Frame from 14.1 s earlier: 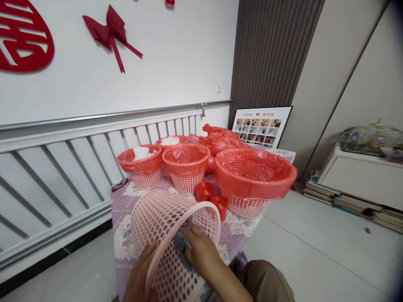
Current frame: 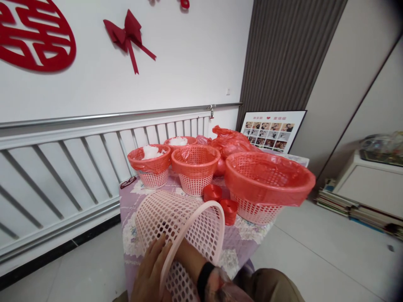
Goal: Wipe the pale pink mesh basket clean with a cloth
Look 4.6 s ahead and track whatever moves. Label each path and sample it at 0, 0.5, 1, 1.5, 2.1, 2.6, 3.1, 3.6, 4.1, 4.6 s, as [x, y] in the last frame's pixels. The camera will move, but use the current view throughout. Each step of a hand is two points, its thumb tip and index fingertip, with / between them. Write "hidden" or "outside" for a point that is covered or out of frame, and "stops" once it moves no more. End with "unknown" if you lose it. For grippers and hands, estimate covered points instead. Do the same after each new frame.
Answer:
blue-gray cloth: hidden hidden [178, 258] [196, 232] [206, 220] [203, 221] [200, 221] [180, 271] stops
left hand: [155, 278]/[169, 246] [159, 273]/[170, 244] [161, 271]/[170, 240] [165, 268]/[173, 238] [163, 268]/[172, 238] [164, 267]/[171, 238] [163, 268]/[171, 240] [163, 270]/[173, 241] stops

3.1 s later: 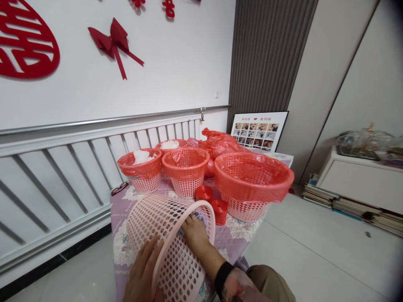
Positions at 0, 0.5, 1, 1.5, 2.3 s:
blue-gray cloth: [191, 222] [170, 274] [170, 275] [170, 277] [184, 249]
right hand: [185, 232]/[176, 222] [170, 288]/[155, 265] unknown

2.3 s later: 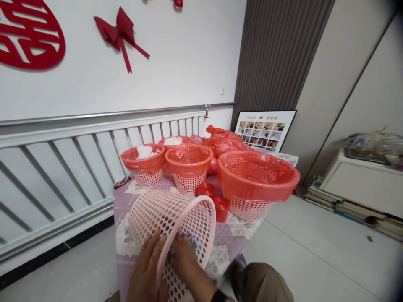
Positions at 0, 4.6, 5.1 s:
pale pink mesh basket: [171, 235] [160, 248] [159, 245]
blue-gray cloth: [184, 244] [192, 216] [192, 223]
left hand: [157, 267]/[163, 240] [168, 248]/[182, 220] [171, 245]/[181, 219]
right hand: [175, 256]/[166, 240] [175, 228]/[166, 221] unknown

